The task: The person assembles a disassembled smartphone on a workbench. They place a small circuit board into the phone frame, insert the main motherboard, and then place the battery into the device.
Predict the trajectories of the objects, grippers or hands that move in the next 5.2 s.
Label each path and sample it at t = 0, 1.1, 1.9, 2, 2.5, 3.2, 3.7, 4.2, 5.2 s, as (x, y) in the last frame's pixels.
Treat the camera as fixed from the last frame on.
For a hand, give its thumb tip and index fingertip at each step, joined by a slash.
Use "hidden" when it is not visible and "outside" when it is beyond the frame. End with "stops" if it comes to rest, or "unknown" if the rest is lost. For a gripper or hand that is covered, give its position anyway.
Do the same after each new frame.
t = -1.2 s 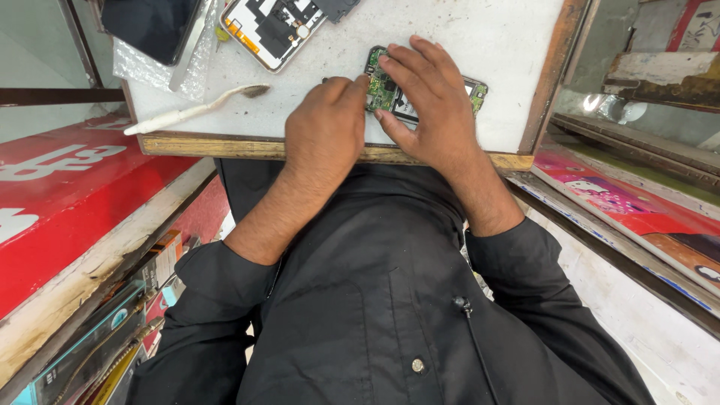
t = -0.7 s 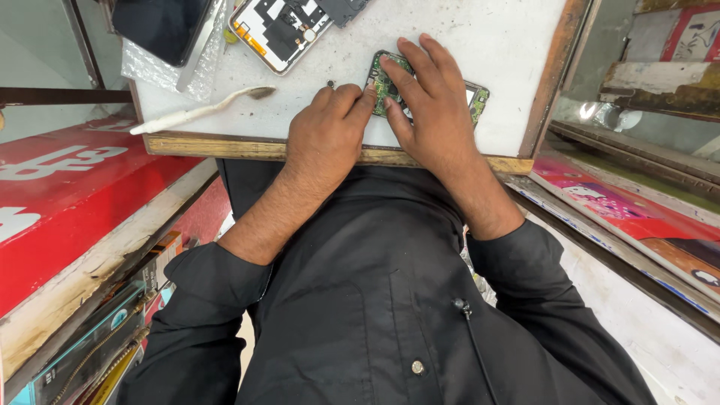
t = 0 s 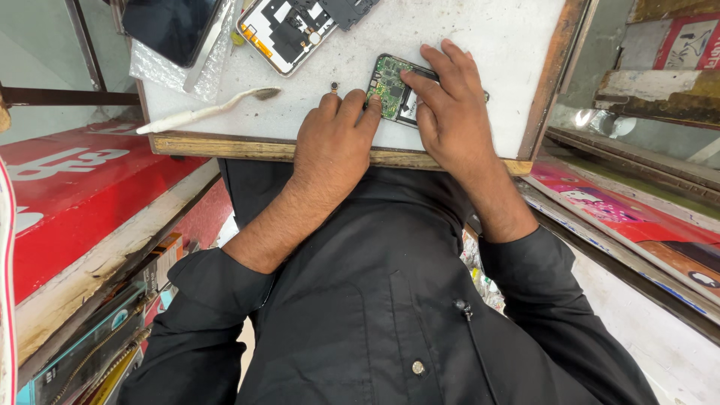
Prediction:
green motherboard: (388, 87) (388, 87) (388, 87) (388, 87) (388, 87) (388, 87) (379, 88) (385, 84) (417, 98)
tiny black camera module: (334, 88) (334, 88) (333, 89) (337, 88) (333, 85) (340, 85) hidden hidden (400, 114)
left hand: (362, 125)/(374, 97) (307, 123)/(306, 102) (336, 98)/(326, 86) (337, 96)/(330, 84) (315, 78)/(312, 72) (344, 94)/(338, 72) (345, 96)/(341, 86) (339, 89)/(339, 70) (397, 121)/(401, 101)
right hand: (429, 100)/(406, 76) (425, 123)/(430, 74) (418, 138)/(430, 74) (416, 138)/(429, 75) (414, 136)/(425, 79) (412, 123)/(418, 74) (383, 102)/(371, 57) (394, 95)/(371, 70) (421, 124)/(430, 94)

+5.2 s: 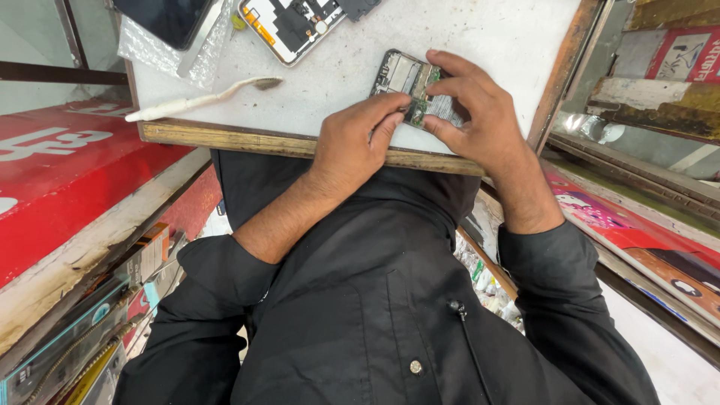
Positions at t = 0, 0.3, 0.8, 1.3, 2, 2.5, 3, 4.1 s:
green motherboard: (422, 93) (428, 94) (428, 97) (425, 98) (423, 95) (410, 86) (397, 72) (389, 47)
left hand: (400, 116)/(405, 96) (409, 114)/(415, 100) (413, 121)/(418, 107) (409, 122)/(415, 107) (405, 123)/(410, 107) (400, 121)/(404, 97) (394, 81)/(396, 61) (387, 67)/(379, 59)
right hand: (423, 120)/(435, 90) (424, 111)/(440, 92) (419, 109)/(438, 94) (418, 110)/(435, 97) (415, 111)/(430, 97) (416, 98)/(423, 82) (394, 74)/(390, 54) (375, 80)/(363, 58)

